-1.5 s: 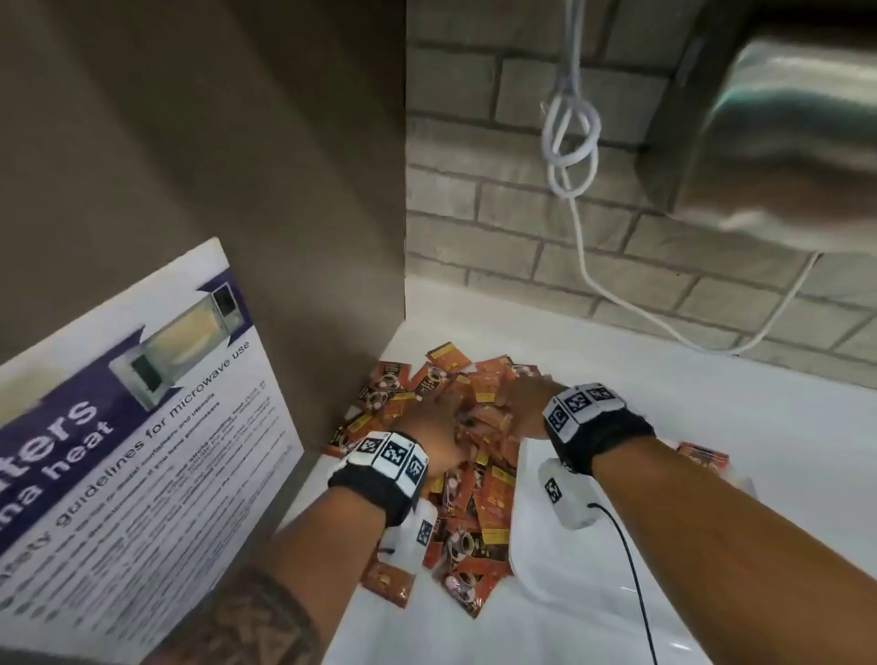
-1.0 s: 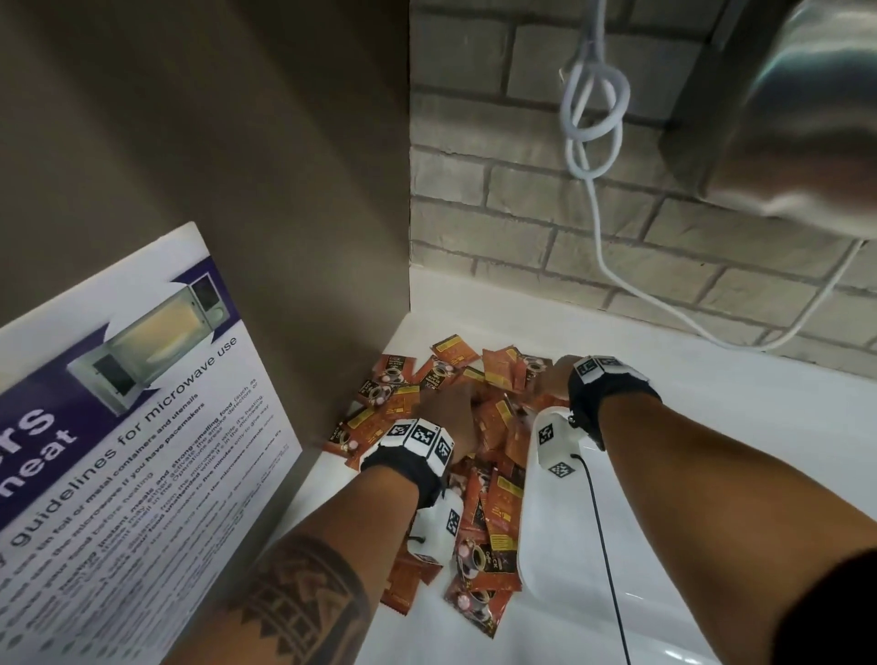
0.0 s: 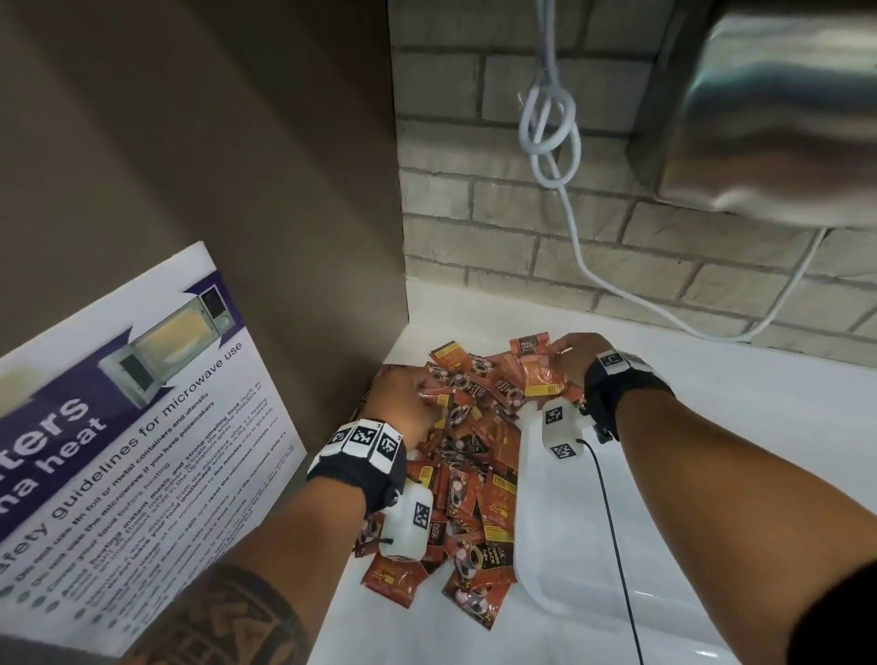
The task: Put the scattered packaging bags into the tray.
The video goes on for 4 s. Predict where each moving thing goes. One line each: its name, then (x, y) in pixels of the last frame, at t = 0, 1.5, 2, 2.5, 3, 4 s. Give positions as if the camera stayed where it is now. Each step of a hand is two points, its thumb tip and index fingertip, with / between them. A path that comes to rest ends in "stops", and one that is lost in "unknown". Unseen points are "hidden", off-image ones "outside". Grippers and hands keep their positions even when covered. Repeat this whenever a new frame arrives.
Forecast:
bunch of orange coffee sachets: (536, 366) (572, 561) stops
bunch of orange coffee sachets: hidden hidden (458, 391) (453, 387) (466, 378) (572, 407)
bunch of orange coffee sachets: hidden hidden hidden (418, 396) (436, 395) (446, 404)
left hand: (443, 409)/(443, 394) (474, 405)/(460, 398) (433, 412)/(419, 378) (427, 438)/(404, 400) (434, 420)/(416, 401) (431, 437)/(423, 416)
right hand: (544, 366)/(545, 362) (548, 385)/(562, 402) (453, 388)/(479, 392) (471, 393)/(482, 387) (466, 388)/(481, 382) (570, 413)/(581, 401)

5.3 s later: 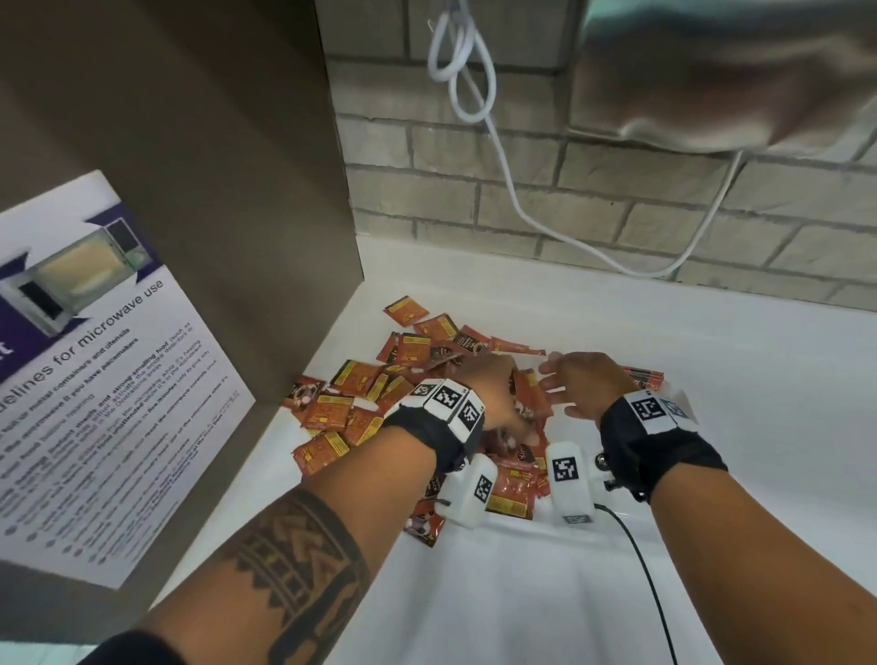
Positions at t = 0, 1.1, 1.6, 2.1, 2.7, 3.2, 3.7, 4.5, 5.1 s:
bunch of orange coffee sachets: (525, 398) (499, 449) (499, 449) (499, 449) (499, 449) (499, 449) (499, 449) hidden hidden
bunch of orange coffee sachets: hidden hidden hidden (426, 330) (413, 333) (404, 329) (465, 308) (515, 485) (515, 485)
bunch of orange coffee sachets: hidden hidden hidden hidden hidden hidden (416, 347) (485, 368) (506, 425)
left hand: (541, 442)/(511, 390) (446, 409)/(465, 358) (437, 392)/(439, 361) (423, 370)/(428, 338) (405, 369)/(404, 330) (405, 369)/(402, 340) (394, 352)/(391, 359) (490, 382)/(482, 357) (511, 403)/(506, 362)
right hand: (551, 362)/(539, 367) (491, 350)/(496, 342) (471, 360)/(481, 358) (443, 346)/(461, 343) (438, 350)/(456, 345) (426, 347)/(444, 339) (484, 313)/(496, 310) (524, 390)/(526, 386) (542, 414)/(541, 408)

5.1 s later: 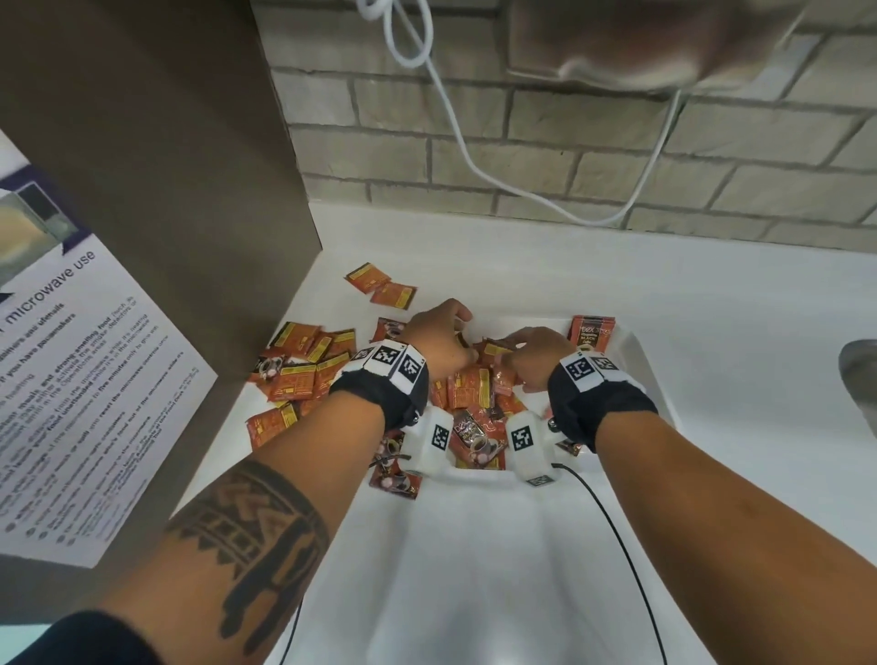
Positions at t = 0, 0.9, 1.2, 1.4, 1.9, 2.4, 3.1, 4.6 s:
bunch of orange coffee sachets: (473, 378) (455, 384) (455, 384) (455, 384) hidden hidden hidden hidden
bunch of orange and yellow sachets: (381, 287) (395, 295) (396, 297) (394, 301) (391, 303) (342, 272) (325, 342) (335, 334)
left hand: (475, 356)/(469, 317) (390, 296)/(386, 288) (398, 294)/(376, 289) (396, 296)/(382, 286) (399, 318)/(382, 305) (368, 279)/(338, 273) (327, 371)/(298, 326) (359, 367)/(342, 317)
right hand: (505, 364)/(505, 359) (435, 320)/(436, 320) (411, 328)/(416, 330) (406, 329)/(413, 332) (389, 300)/(410, 306) (376, 310)/(392, 308) (385, 337)/(389, 324) (374, 335)/(388, 337)

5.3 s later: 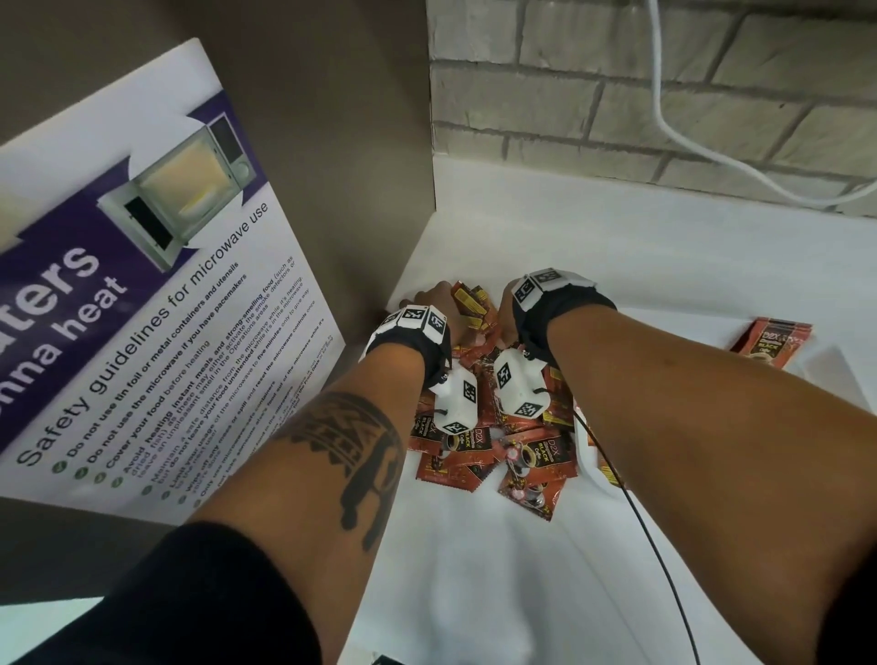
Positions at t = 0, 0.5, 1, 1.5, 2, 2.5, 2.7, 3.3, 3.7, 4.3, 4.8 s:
bunch of orange and yellow sachets: (471, 304) (468, 305) (456, 284) (667, 291) (716, 390) (649, 409) (649, 409) hidden hidden hidden hidden
bunch of orange coffee sachets: hidden (486, 338) (514, 268) (664, 352) (717, 418) (676, 405) hidden hidden hidden hidden hidden
bunch of orange coffee sachets: hidden hidden hidden hidden (419, 353) (419, 353) (429, 355) (457, 358) (467, 345) (466, 326) (466, 269)
bunch of orange coffee sachets: hidden hidden hidden hidden hidden hidden (536, 364) (515, 364) (503, 363) (501, 363) (541, 271)
left hand: (483, 339)/(450, 302) (482, 337)/(447, 304) (463, 303)/(449, 291) (628, 301)/(608, 289) (674, 418)/(636, 359) (568, 335)/(534, 309) (456, 353)/(417, 322) (467, 361)/(425, 325) (479, 400)/(445, 319) (457, 361)/(444, 323) (465, 291)/(456, 269)

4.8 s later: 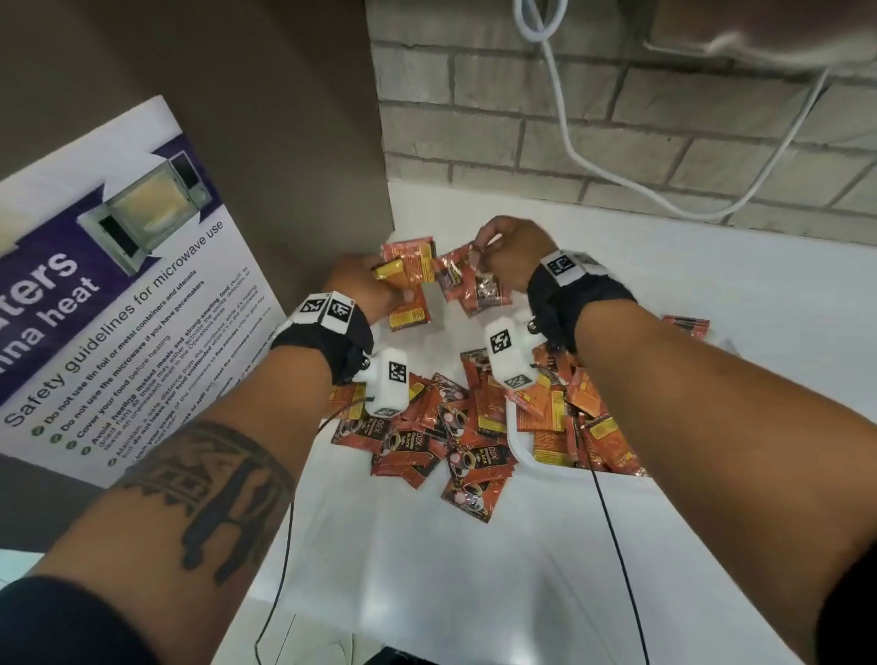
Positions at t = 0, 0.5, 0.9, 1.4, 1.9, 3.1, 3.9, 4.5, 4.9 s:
bunch of orange coffee sachets: (407, 278) (561, 328) (570, 373) (536, 389) hidden hidden hidden hidden hidden
bunch of orange coffee sachets: (469, 278) (606, 357) (620, 396) hidden hidden hidden hidden hidden hidden
bunch of orange coffee sachets: hidden hidden hidden (413, 394) (408, 395) (404, 356) (424, 311) (572, 359) (571, 365)
bunch of orange coffee sachets: hidden hidden hidden (455, 413) (440, 415) (456, 331) (534, 290) (602, 409) (598, 424)
left hand: (410, 299)/(403, 280) (556, 357)/(530, 330) (558, 394)/(537, 358) (424, 435)/(406, 349) (405, 460)/(409, 353) (400, 362)/(393, 344) (409, 310)/(405, 301) (570, 370)/(551, 348) (596, 398)/(564, 339)
right hand: (478, 262)/(475, 251) (608, 317)/(601, 324) (621, 341)/(611, 353) (523, 330)/(501, 333) (436, 421)/(435, 376) (464, 303)/(460, 294) (542, 273)/(546, 264) (615, 359)/(604, 357) (630, 351)/(607, 354)

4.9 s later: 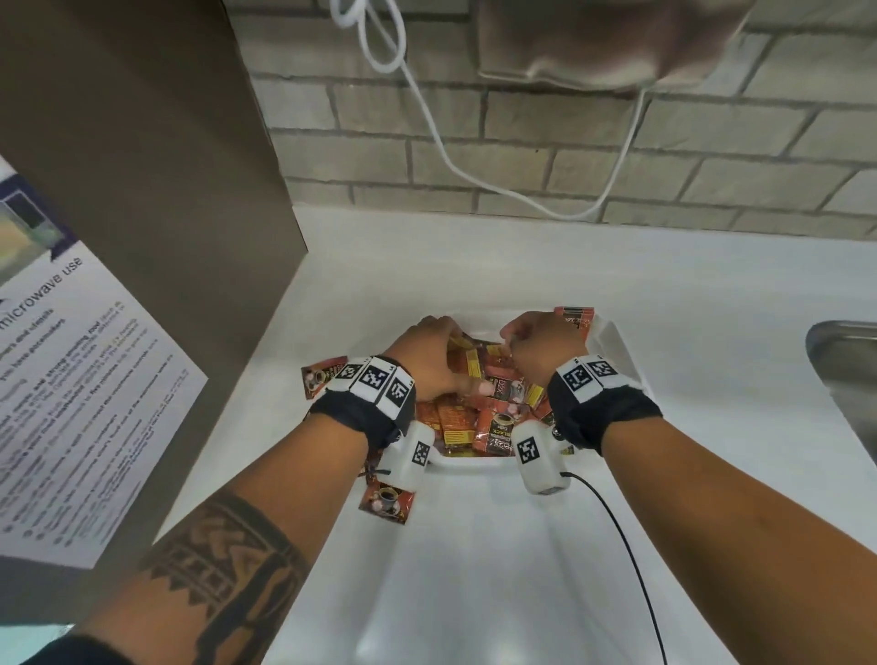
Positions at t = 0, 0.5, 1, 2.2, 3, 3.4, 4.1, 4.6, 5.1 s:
bunch of orange coffee sachets: hidden hidden (322, 374) (329, 377) (340, 382) (345, 381) (417, 331) (464, 358) (487, 340)
bunch of orange coffee sachets: hidden hidden hidden (385, 392) (370, 399) (370, 392) (478, 329) (518, 366) (522, 364)
left hand: (491, 389)/(464, 338) (401, 407)/(387, 352) (409, 436)/(409, 349) (330, 405)/(303, 350) (333, 406)/(347, 335) (340, 402)/(340, 355) (423, 350)/(408, 314) (476, 359)/(455, 334) (322, 476)/(342, 374)
right hand: (520, 343)/(502, 348) (388, 354)/(389, 352) (416, 353)/(424, 345) (408, 372)/(415, 365) (360, 389)/(376, 361) (381, 383)/(379, 374) (478, 329)/(495, 323) (517, 339)/(514, 311) (408, 451)/(390, 396)

